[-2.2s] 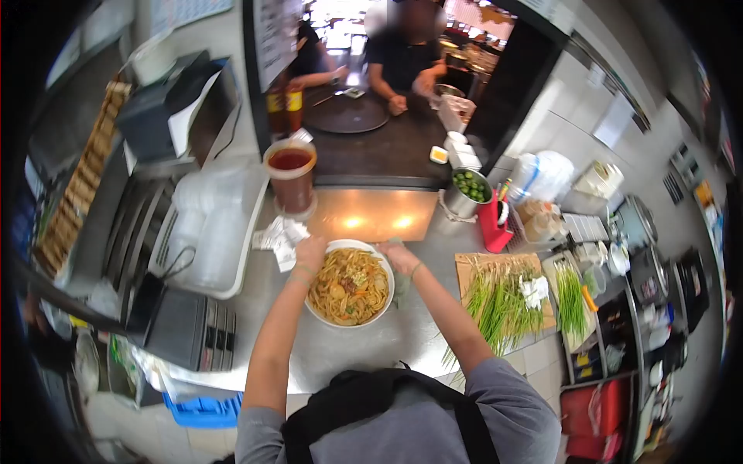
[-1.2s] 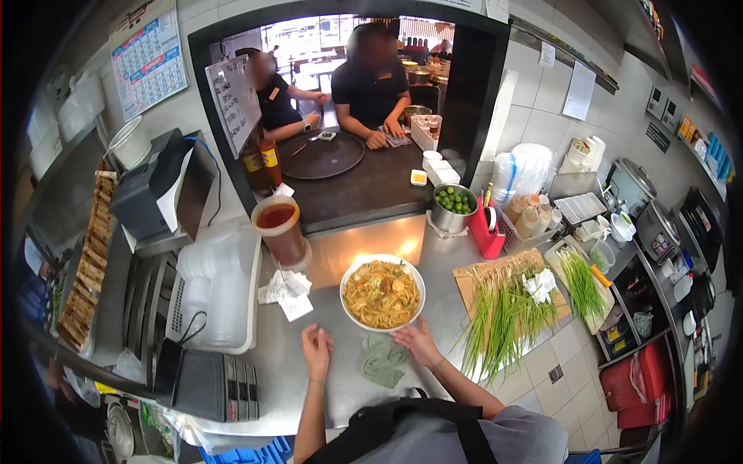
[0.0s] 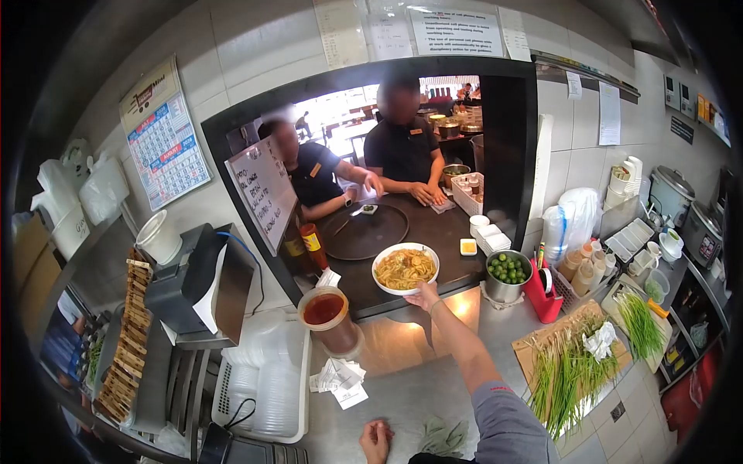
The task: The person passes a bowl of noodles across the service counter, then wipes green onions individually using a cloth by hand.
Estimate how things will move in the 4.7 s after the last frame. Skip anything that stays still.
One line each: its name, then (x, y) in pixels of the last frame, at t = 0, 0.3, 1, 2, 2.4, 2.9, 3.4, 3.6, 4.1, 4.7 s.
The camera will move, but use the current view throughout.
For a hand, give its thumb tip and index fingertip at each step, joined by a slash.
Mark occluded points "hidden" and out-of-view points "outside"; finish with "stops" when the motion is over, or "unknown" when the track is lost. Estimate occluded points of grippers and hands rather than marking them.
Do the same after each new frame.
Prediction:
white bowl of noodles: (405, 269) (444, 224) stops
green cloth: (443, 437) (443, 437) (444, 422) (477, 437) (464, 372) (471, 376) stops
crumpled white wiping cloth: (599, 340) (599, 340) (599, 340) (599, 340) (599, 340) (594, 344) (618, 336) (614, 331) (619, 325) (601, 350)
left hand: (380, 423)/(382, 424) (381, 424)/(384, 424) (441, 424)/(436, 425) (513, 430)/(512, 438) (501, 383)/(497, 383) (541, 400)/(540, 389) (622, 335)/(620, 325) (590, 347)/(592, 337) (552, 365)/(553, 362) (578, 350)/(574, 348)
right hand: (414, 282)/(418, 279) (420, 367)/(411, 366) (464, 412)/(459, 403) (518, 425)/(520, 429) (563, 412)/(549, 407) (612, 333)/(610, 325) (630, 325)/(629, 318) (631, 322)/(630, 319) (634, 316)/(633, 310) (610, 333)/(604, 331)

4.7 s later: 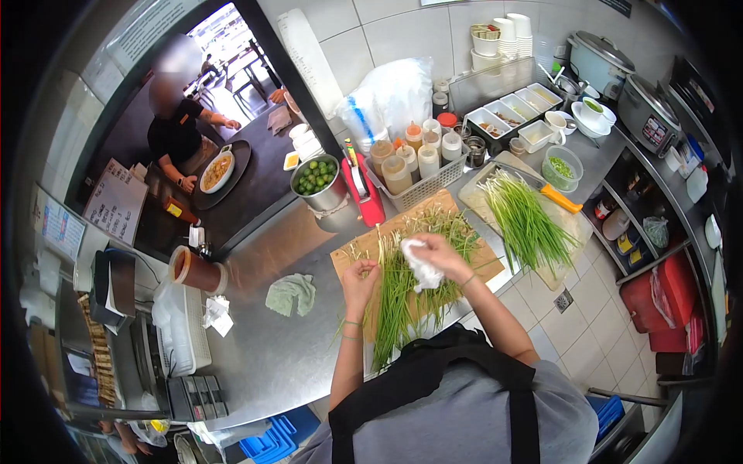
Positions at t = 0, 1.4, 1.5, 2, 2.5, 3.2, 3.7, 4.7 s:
crumpled white wiping cloth: (423, 266) (406, 275) (402, 272) (400, 264) (407, 249) (408, 265) (413, 257) (447, 243)
green onion stalk: (378, 264) (380, 265) (379, 262) (378, 265) (363, 295) (388, 268) (393, 279) (423, 250)
left hand: (377, 267)/(374, 264) (376, 270)/(373, 262) (376, 269)/(373, 259) (376, 269)/(375, 269) (368, 295)/(367, 295) (392, 273)/(387, 273) (396, 284)/(391, 285) (419, 257)/(422, 256)
right hand: (410, 251)/(406, 246) (393, 263)/(391, 259) (395, 256)/(390, 252) (391, 247)/(390, 245) (401, 227)/(403, 224) (400, 251)/(402, 244) (408, 239)/(414, 235) (446, 228)/(443, 221)

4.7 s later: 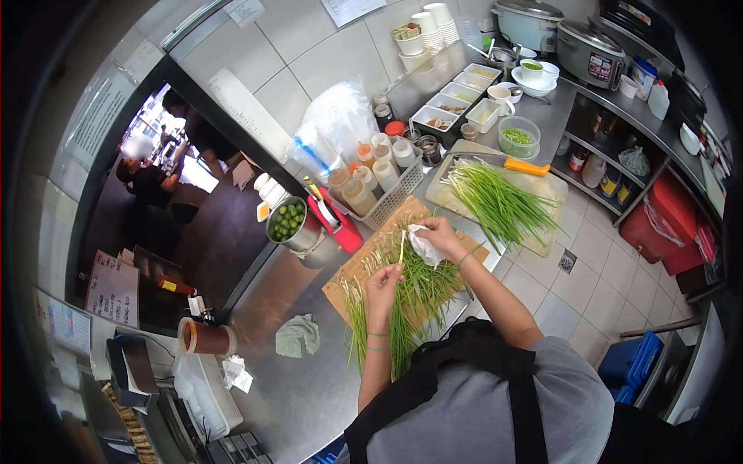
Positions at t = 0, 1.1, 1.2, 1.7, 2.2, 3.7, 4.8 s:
green onion stalk: (401, 260) (398, 261) (396, 262) (374, 262) (398, 239) (404, 260) (393, 225)
left hand: (398, 268)/(401, 266) (395, 269)/(403, 269) (393, 269)/(400, 269) (370, 269)/(378, 266) (396, 244)/(400, 243) (403, 266)/(403, 265) (389, 224)/(390, 220)
right hand: (418, 233)/(414, 227) (408, 234)/(405, 234) (406, 235)/(403, 235) (409, 235)/(403, 231) (404, 243)/(407, 237) (411, 232)/(413, 228) (402, 236)/(404, 232)

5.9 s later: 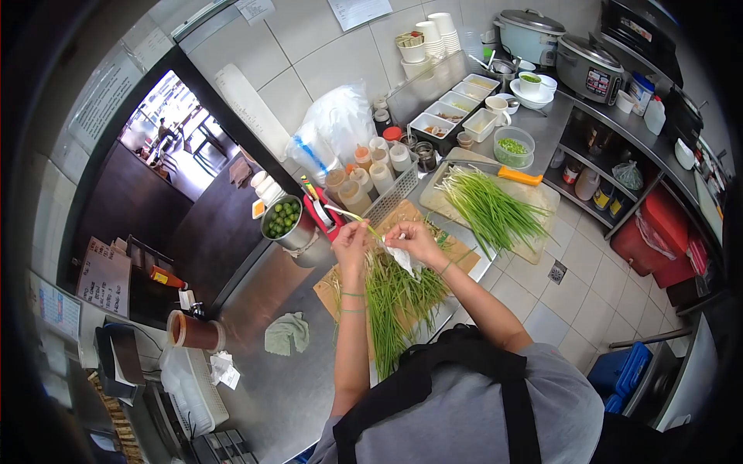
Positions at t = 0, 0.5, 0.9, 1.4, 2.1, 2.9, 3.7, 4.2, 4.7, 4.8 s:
crumpled white wiping cloth: (402, 258) (404, 260) (407, 249) (415, 245) (411, 250) (409, 254) (403, 260) (401, 261) (400, 248) (407, 245)
green onion stalk: (369, 226) (336, 232) (343, 247) (331, 284) (359, 264) (368, 253) (355, 227) (330, 233) (338, 239) (333, 231)
left hand: (363, 223)/(365, 221) (313, 225)/(315, 221) (320, 253)/(323, 253) (337, 274)/(333, 270) (374, 265)/(370, 265) (383, 256)/(380, 255) (351, 223)/(351, 225) (319, 230)/(319, 232) (323, 237)/(327, 242) (315, 234)/(320, 235)
right hand: (388, 244)/(389, 241) (399, 249)/(399, 247) (403, 231)/(405, 228) (413, 216)/(415, 215) (407, 233)/(407, 228) (403, 238)/(404, 225) (391, 247)/(395, 237) (393, 248)/(393, 239) (404, 234)/(408, 224) (412, 229)/(415, 221)

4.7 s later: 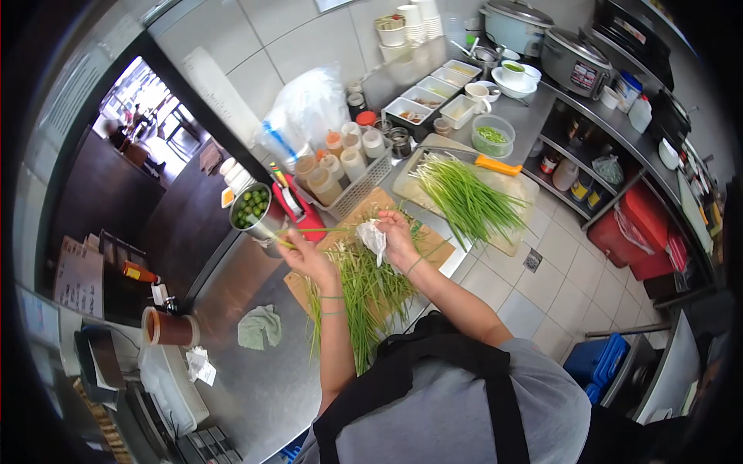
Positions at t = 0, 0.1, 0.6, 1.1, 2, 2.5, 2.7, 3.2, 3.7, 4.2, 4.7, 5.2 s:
crumpled white wiping cloth: (371, 239) (379, 236) (374, 239) (379, 242) (384, 234) (384, 238) (383, 237) (388, 241) (383, 221) (363, 251) (362, 260) (370, 262)
green onion stalk: (306, 231) (300, 225) (446, 179) hidden hidden hidden hidden hidden hidden hidden hidden hidden
green onion stalk: hidden hidden hidden hidden hidden hidden hidden hidden (309, 295) (342, 246) (343, 242) (308, 242)
left hand: (290, 231)/(295, 236) (281, 228)/(286, 229) (437, 162)/(438, 166) (471, 179)/(441, 174) (332, 246)/(328, 242) (331, 299)/(324, 298) (317, 311)/(308, 310) (322, 307)/(319, 306) (324, 285)/(322, 284) (342, 254)/(341, 251) (341, 241)/(339, 237) (309, 238)/(309, 235)
right hand: (376, 225)/(380, 213) (385, 220)/(387, 210) (386, 229)/(378, 227) (384, 224)/(377, 221) (380, 213)/(391, 214) (386, 217)/(385, 215) (384, 218)/(390, 214) (378, 219)/(387, 221) (389, 195)/(385, 197) (357, 235)/(352, 232) (346, 246)/(349, 247) (357, 250)/(358, 247)

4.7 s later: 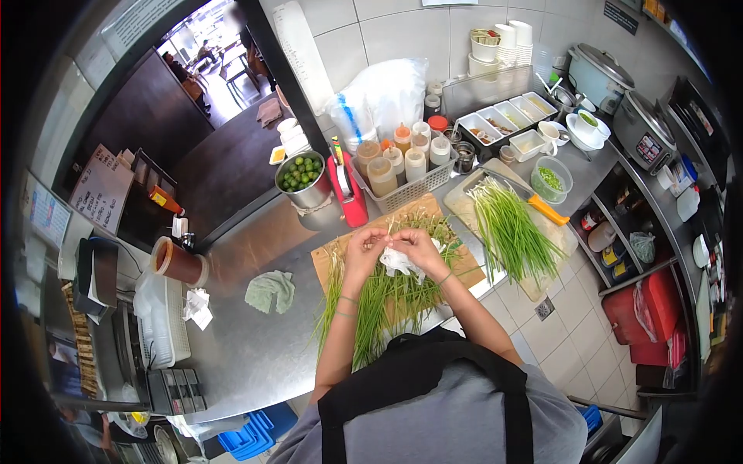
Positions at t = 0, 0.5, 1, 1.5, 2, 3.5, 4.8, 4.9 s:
crumpled white wiping cloth: (399, 262) (406, 266) (403, 254) (421, 243) (421, 244) (425, 252) (407, 266) (410, 269)
green onion stalk: (387, 239) (353, 227) (382, 241) (386, 245) (387, 248) (378, 246) (382, 234) (370, 228)
left hand: (385, 237)/(384, 232) (356, 225)/(357, 222) (388, 240)/(388, 235) (384, 249)/(384, 247) (385, 251)/(385, 250) (376, 243)/(378, 243) (366, 219)/(369, 214) (348, 213)/(351, 208)
right hand: (389, 243)/(391, 246) (397, 251)/(399, 248) (396, 237)/(392, 234) (415, 217)/(414, 218) (418, 213)/(416, 214) (412, 229)/(413, 228) (388, 244)/(386, 245) (389, 248)/(388, 250)

